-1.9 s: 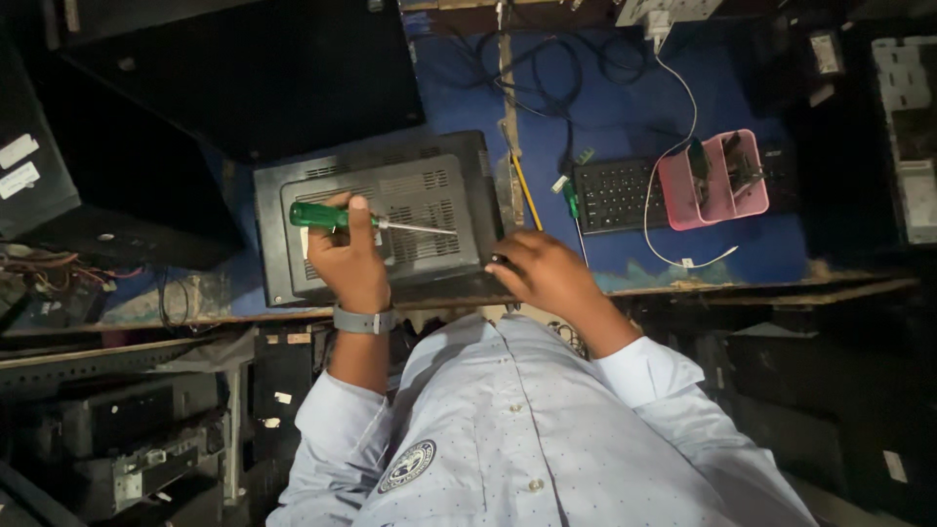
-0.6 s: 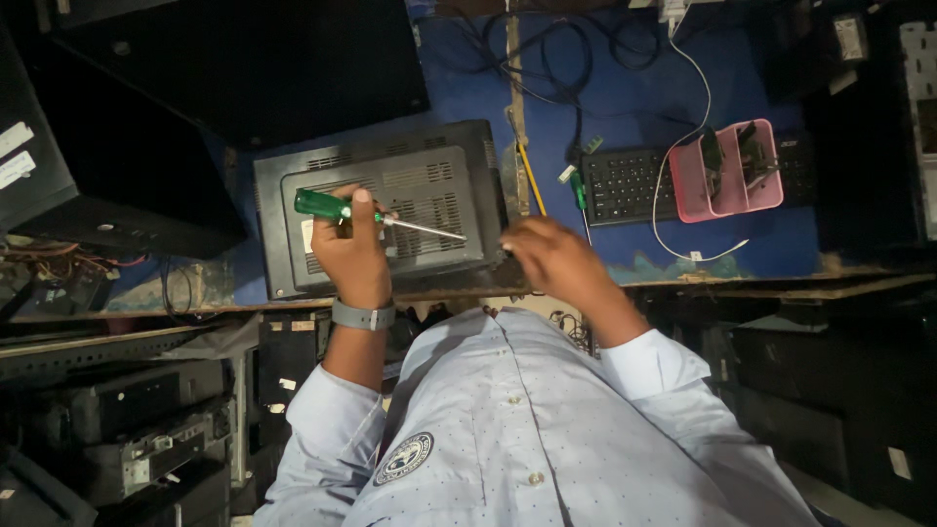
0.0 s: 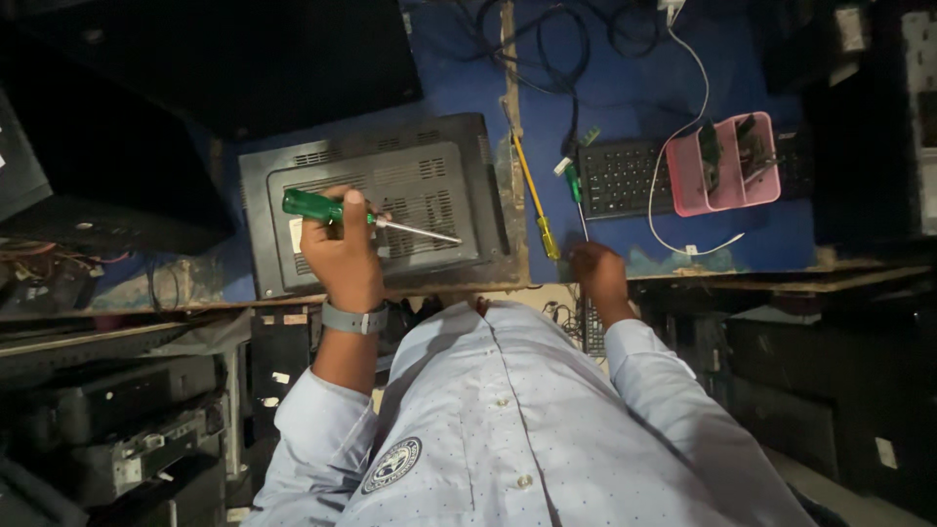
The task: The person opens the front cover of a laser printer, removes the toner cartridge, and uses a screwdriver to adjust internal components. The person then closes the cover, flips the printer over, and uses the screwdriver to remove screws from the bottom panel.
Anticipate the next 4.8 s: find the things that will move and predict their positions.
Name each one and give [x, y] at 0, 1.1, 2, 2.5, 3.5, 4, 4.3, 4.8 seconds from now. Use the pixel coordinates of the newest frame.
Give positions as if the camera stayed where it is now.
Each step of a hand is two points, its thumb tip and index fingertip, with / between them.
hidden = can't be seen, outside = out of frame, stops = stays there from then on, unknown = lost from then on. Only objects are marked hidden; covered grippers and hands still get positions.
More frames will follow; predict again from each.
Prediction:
large green-handled screwdriver: [338, 212] [592, 289] [560, 230] [546, 230] stops
left hand: [356, 194]/[352, 190] [566, 280]/[607, 226] [446, 233]/[432, 209] [434, 231]/[425, 207] stops
right hand: [575, 255]/[577, 250] [571, 316]/[586, 265] [552, 237]/[555, 221] [538, 236]/[539, 222] [537, 237]/[539, 218] stops

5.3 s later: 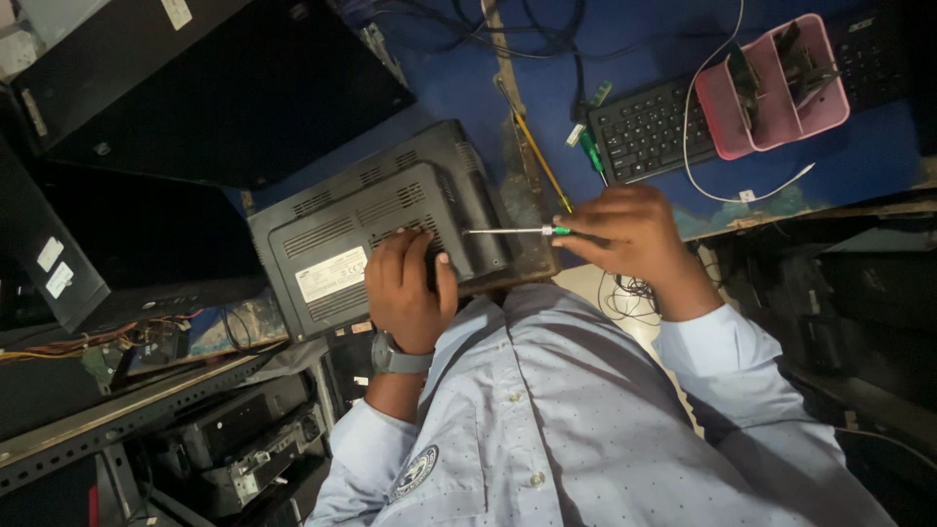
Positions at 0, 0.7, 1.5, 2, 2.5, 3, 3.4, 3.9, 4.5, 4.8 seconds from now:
large green-handled screwdriver: [561, 230] [559, 201] [561, 217] [560, 221] [563, 209] [551, 218] [552, 218] [566, 205] [562, 215] [580, 210]
left hand: [440, 256]/[427, 233] [448, 255]/[432, 242] [444, 252]/[430, 239] [443, 251]/[429, 237] [454, 255]/[433, 243] [460, 255]/[428, 195] stops
right hand: [557, 242]/[561, 221] [561, 218]/[554, 196] [559, 230]/[560, 209] [555, 234]/[556, 213] [567, 234]/[578, 212] [556, 217]/[579, 238] [561, 226]/[577, 230] [555, 220]/[560, 201] [565, 233]/[571, 229] [580, 229]/[576, 216]

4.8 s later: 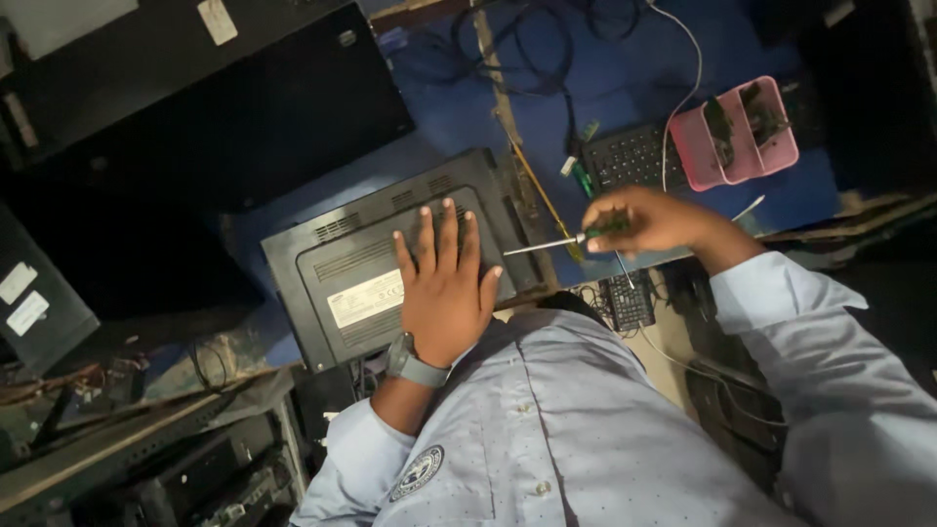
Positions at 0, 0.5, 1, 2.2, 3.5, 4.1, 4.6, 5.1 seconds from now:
large green-handled screwdriver: [590, 234] [588, 233] [587, 243] [581, 231] [581, 245] [579, 256] [543, 244] [542, 247]
right hand: [592, 251]/[584, 240] [594, 241]/[595, 223] [597, 255]/[601, 240] [598, 238]/[590, 217] [581, 262]/[574, 235] [582, 263]/[575, 238] [517, 253]/[524, 266] [517, 256]/[515, 263]

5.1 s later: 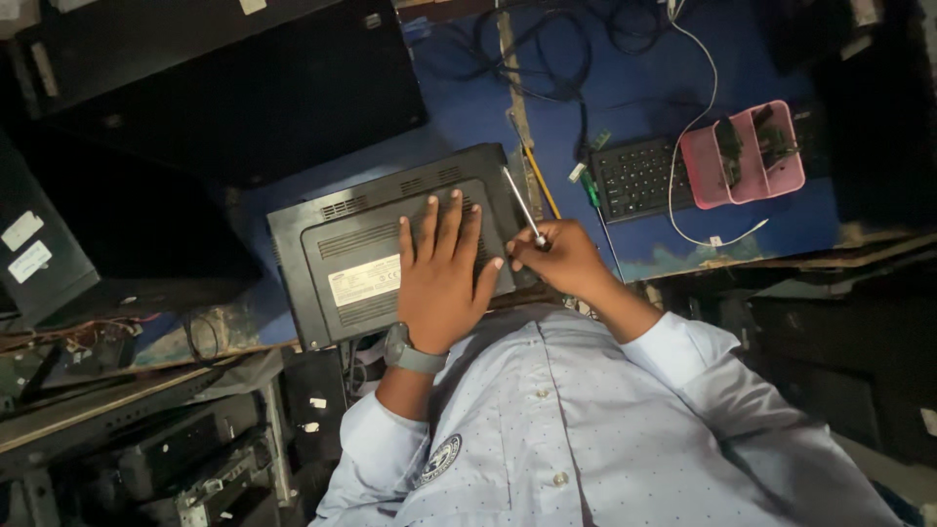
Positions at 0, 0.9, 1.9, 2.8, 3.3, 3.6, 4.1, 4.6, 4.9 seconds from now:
large green-handled screwdriver: [539, 239] [537, 239] [598, 224] [648, 239] [589, 314] [560, 343] [455, 348] [291, 373] [294, 374]
left hand: [496, 261]/[473, 209] [497, 263]/[473, 210] [498, 259]/[476, 208] [484, 260]/[468, 223] [554, 336]/[543, 306] [527, 345]/[528, 338] [395, 383]/[380, 371] [321, 386]/[291, 362] [314, 379]/[293, 359]
right hand: [513, 246]/[511, 253] [512, 247]/[513, 257] [576, 223]/[572, 213] [628, 233]/[624, 230] [604, 328]/[582, 321] [564, 364]/[536, 341] [483, 360]/[469, 333] [311, 373]/[283, 348] [311, 373]/[281, 350]

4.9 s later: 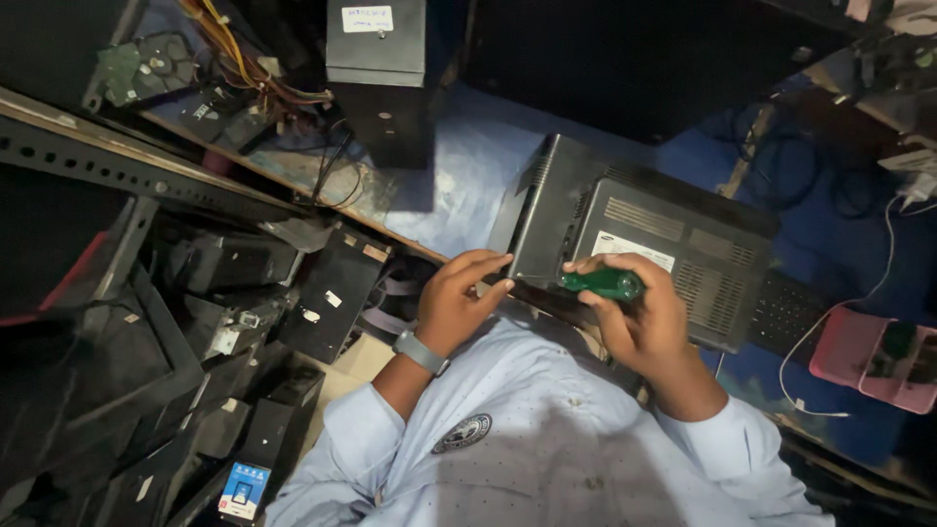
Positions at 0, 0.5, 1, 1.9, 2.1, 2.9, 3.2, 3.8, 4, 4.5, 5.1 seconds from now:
large green-handled screwdriver: [583, 281] [583, 279] [583, 279] [569, 282] [570, 274] [523, 275] [528, 279] [539, 288] [544, 299] [556, 324] [553, 290]
left hand: [510, 286]/[508, 255] [513, 284]/[510, 256] [513, 284]/[510, 258] [529, 291]/[535, 268] [543, 288]/[542, 267] [544, 276]/[531, 265] [536, 294]/[535, 274] [551, 290]/[534, 266] [548, 308]/[559, 285] [542, 294]/[519, 286] [539, 295]/[533, 269]
right hand: [588, 290]/[610, 256] [589, 288]/[610, 254] [588, 289]/[609, 253] [568, 294]/[575, 263] [568, 290]/[567, 259] [560, 286]/[593, 299] [590, 313]/[600, 298] [537, 319]/[539, 281] [570, 332]/[524, 309] [508, 343]/[539, 341] [521, 318]/[556, 281]

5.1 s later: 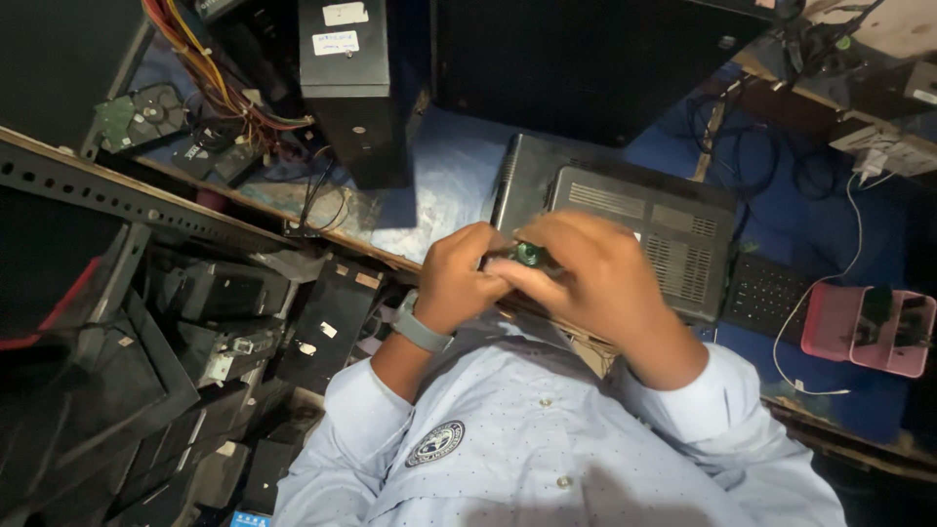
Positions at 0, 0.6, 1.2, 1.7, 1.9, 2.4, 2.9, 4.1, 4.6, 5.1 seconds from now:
large green-handled screwdriver: [523, 255] [535, 247] [519, 256] [515, 239] [527, 253] [521, 239] [531, 256] [510, 247] [527, 246] [678, 285]
left hand: [515, 270]/[507, 246] [528, 266]/[510, 248] [520, 265]/[507, 242] [513, 260]/[499, 242] [521, 262]/[506, 245] [514, 265]/[512, 230] [517, 259]/[512, 240] [508, 255]/[504, 229] [498, 275]/[496, 257] [497, 272]/[490, 267]
right hand: [493, 271]/[520, 234] [509, 260]/[543, 220] [510, 277]/[515, 229] [506, 283]/[520, 246] [502, 265]/[538, 234] [513, 267]/[527, 239] [522, 259]/[508, 229] [516, 260]/[513, 227] [542, 255]/[541, 221] [720, 287]/[729, 258]

